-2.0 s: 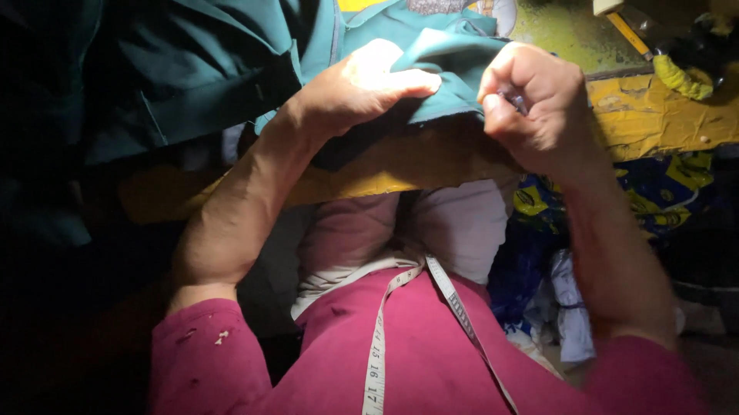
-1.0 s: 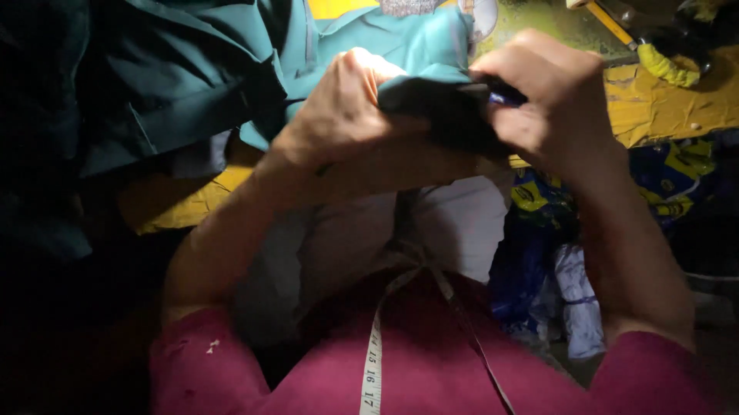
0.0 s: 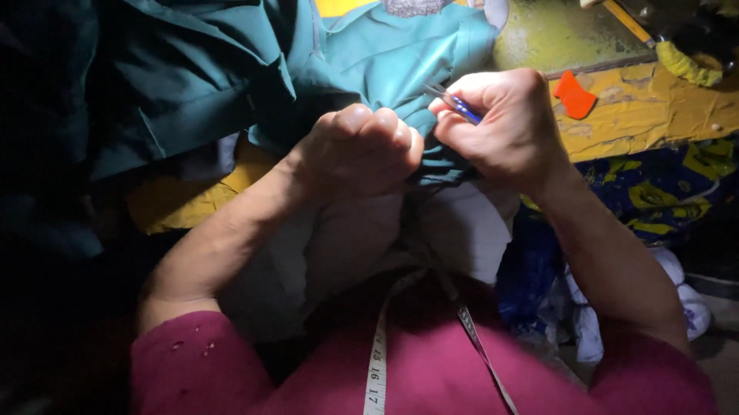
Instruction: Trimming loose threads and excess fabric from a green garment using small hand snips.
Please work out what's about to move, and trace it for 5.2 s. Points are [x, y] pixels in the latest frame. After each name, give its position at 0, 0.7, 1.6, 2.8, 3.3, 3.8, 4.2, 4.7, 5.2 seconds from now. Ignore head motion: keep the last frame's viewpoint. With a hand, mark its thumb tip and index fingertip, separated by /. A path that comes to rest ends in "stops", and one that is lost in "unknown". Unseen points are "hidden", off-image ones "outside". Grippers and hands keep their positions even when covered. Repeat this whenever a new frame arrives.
teal green garment: [306, 81] [307, 84] [310, 82] [307, 80] [308, 77] [295, 64] [288, 64] stops
blue-handled thread snips: [456, 103] [463, 109] [469, 118] [479, 96] [547, 95] [506, 86] [474, 84] [457, 92] [470, 102]
left hand: [393, 143]/[407, 139] [394, 149]/[405, 143] [395, 144]/[408, 136] [393, 142]/[401, 137] [436, 177]/[410, 119] [412, 83]/[383, 93] [420, 105]/[382, 104] [411, 120]/[371, 106] [409, 119]/[377, 105]
right hand: [436, 115]/[449, 129] [436, 117]/[438, 113] [434, 119]/[435, 116] [469, 108]/[460, 112] [508, 107]/[510, 111] [468, 68]/[460, 63] [442, 75]/[451, 81] [422, 107]/[428, 117] [437, 102]/[434, 99]

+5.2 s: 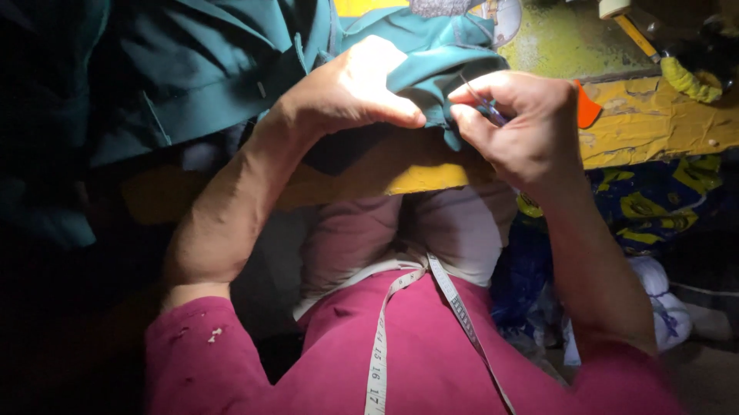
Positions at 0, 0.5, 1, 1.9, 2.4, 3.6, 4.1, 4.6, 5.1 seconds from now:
teal green garment: [303, 61] [304, 63] [305, 55] [303, 55] [301, 56] [339, 70] [331, 75] stops
blue-handled thread snips: [488, 107] [437, 134] [519, 116] [463, 115] [471, 128] [506, 130] [478, 109] [480, 112] [465, 142]
left hand: [425, 121]/[395, 105] [421, 119]/[390, 101] [429, 109]/[423, 94] [438, 77]/[410, 84] [433, 97]/[408, 75] [445, 142]/[460, 124] [430, 156]/[436, 149] [432, 158]/[438, 152] [430, 150]/[436, 145]
right hand: [456, 106]/[452, 103] [430, 119]/[452, 127] [475, 105]/[473, 108] [436, 115]/[448, 108] [445, 115]/[449, 125] [479, 119]/[474, 118] [456, 128]/[445, 131] [449, 129]/[445, 125] [453, 138]/[461, 135]

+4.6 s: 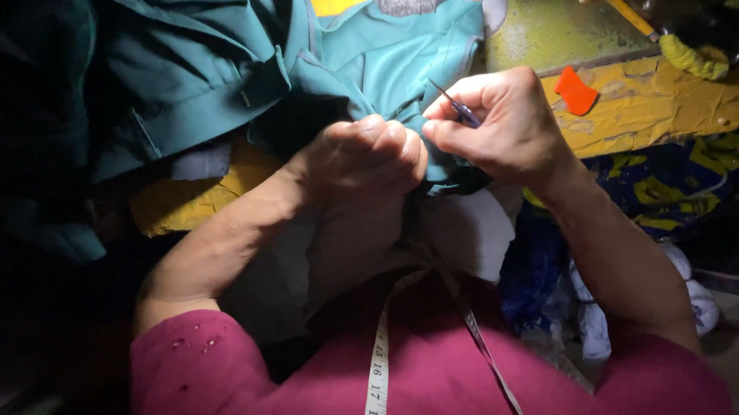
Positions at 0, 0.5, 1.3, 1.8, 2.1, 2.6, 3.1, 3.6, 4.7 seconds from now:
teal green garment: [307, 81] [308, 81] [303, 77] [291, 66] [292, 65] [292, 67] [291, 69] [291, 72] [307, 71]
blue-handled thread snips: [460, 107] [446, 138] [536, 103] [502, 97] [461, 101] [475, 106] [472, 104] [432, 135] [480, 113]
left hand: [409, 157]/[416, 151] [406, 149]/[414, 144] [426, 175]/[413, 129] [424, 96]/[401, 98] [423, 86]/[373, 84] [424, 84]/[381, 89] [421, 86]/[383, 92] [427, 94]/[376, 98] [407, 146]/[420, 141]
right hand: [430, 126]/[426, 122] [433, 135]/[441, 132] [509, 101]/[507, 102] [467, 82]/[454, 62] [435, 101]/[440, 98] [454, 102]/[449, 98] [458, 111]/[454, 110] [436, 128]/[424, 124] [455, 111]/[448, 105]

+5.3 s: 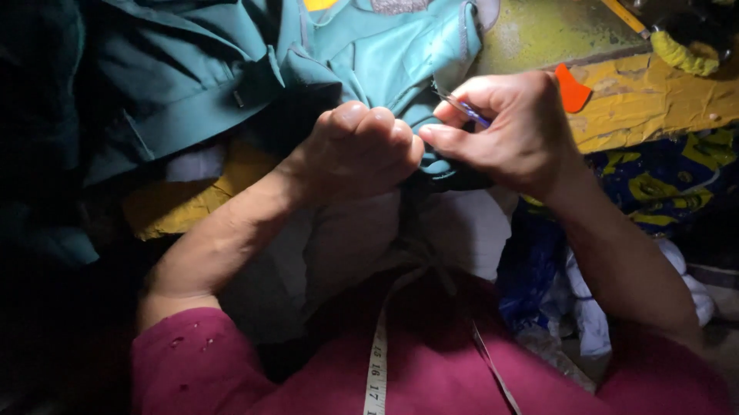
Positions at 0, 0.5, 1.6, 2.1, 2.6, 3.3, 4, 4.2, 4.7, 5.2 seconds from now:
teal green garment: [300, 76] [302, 77] [304, 74] [303, 75] [301, 74] [303, 75] [301, 68] [301, 66] [294, 52] [290, 58]
blue-handled thread snips: [465, 107] [479, 113] [458, 137] [491, 118] [494, 102] [490, 111] [497, 101] [499, 98] [504, 90] [482, 77]
left hand: [386, 139]/[401, 145] [393, 137]/[398, 144] [398, 124]/[404, 137] [402, 139]/[404, 137] [392, 122]/[400, 138] [398, 134]/[411, 138] [436, 138]/[430, 102] [440, 100]/[416, 105] [422, 87]/[396, 67] [423, 80]/[399, 73]
right hand: [428, 126]/[440, 121] [446, 113]/[447, 110] [441, 136]/[438, 127] [451, 114]/[458, 119] [468, 85]/[473, 106] [462, 120]/[464, 129] [516, 156]/[509, 156] [482, 157]/[473, 155] [454, 76]/[461, 81] [455, 76]/[448, 78]

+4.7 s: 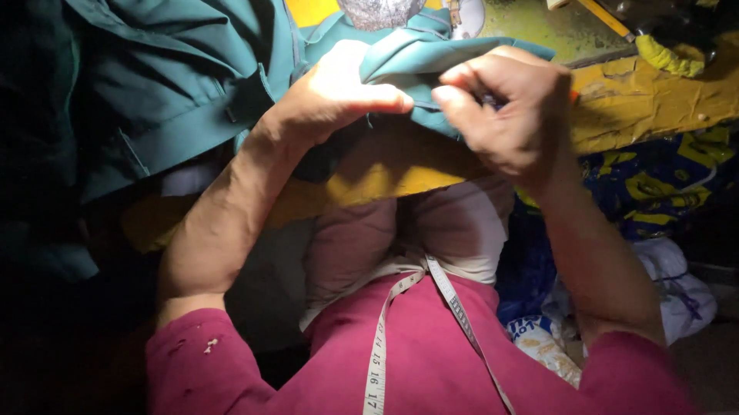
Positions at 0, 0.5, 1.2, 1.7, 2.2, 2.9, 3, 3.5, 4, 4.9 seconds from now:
blue-handled thread snips: [491, 100] [469, 88] [477, 95] [454, 109] [463, 121] [472, 116] [474, 116] [486, 134] [487, 137] [549, 123]
left hand: [412, 99]/[387, 79] [412, 92]/[389, 85] [409, 83]/[399, 78] [412, 91]/[387, 96] [406, 88]/[415, 82] [414, 67]/[418, 56] [416, 81]/[413, 83] [422, 88]/[424, 85] [422, 86]/[426, 83] [420, 94]/[407, 100]
right hand: [442, 87]/[448, 92] [443, 87]/[436, 89] [457, 101]/[451, 96] [456, 105]/[447, 106] [422, 124]/[435, 105] [421, 126]/[439, 176] [433, 106]/[441, 173] [446, 117]/[444, 174] [449, 120]/[445, 171] [512, 100]/[520, 114]

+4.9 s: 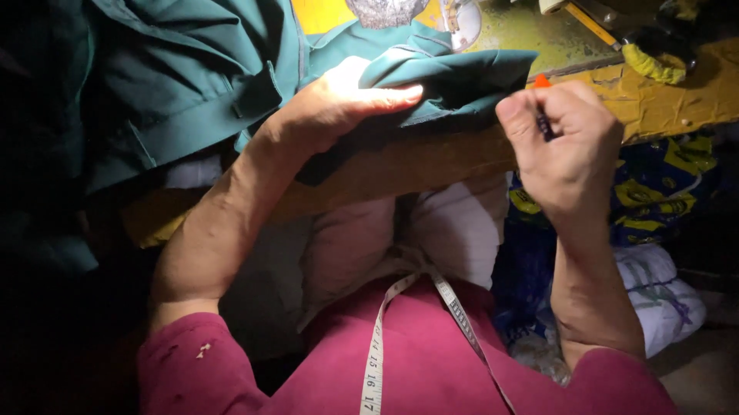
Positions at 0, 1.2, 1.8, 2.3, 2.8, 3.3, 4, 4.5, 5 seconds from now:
teal green garment: [289, 74] [290, 76] [290, 79] [293, 82] [292, 81] [297, 86] [311, 87] stops
blue-handled thread snips: [543, 122] [547, 100] [547, 106] [561, 111] [564, 111] [565, 111] [571, 113] stops
left hand: [422, 92]/[408, 99] [423, 93]/[427, 85] [421, 82]/[424, 55] [432, 74]/[427, 57] [420, 63]/[391, 28] [404, 119]/[399, 107] [436, 111]/[448, 115] [414, 94]/[430, 102] [464, 119]/[466, 112]
right hand: [508, 100]/[515, 114] [491, 100]/[532, 128] [492, 117]/[536, 147] [494, 123]/[533, 143] [499, 122]/[531, 138] [503, 118]/[529, 133] [506, 120]/[536, 138] [509, 116]/[529, 126] [513, 117]/[530, 124]

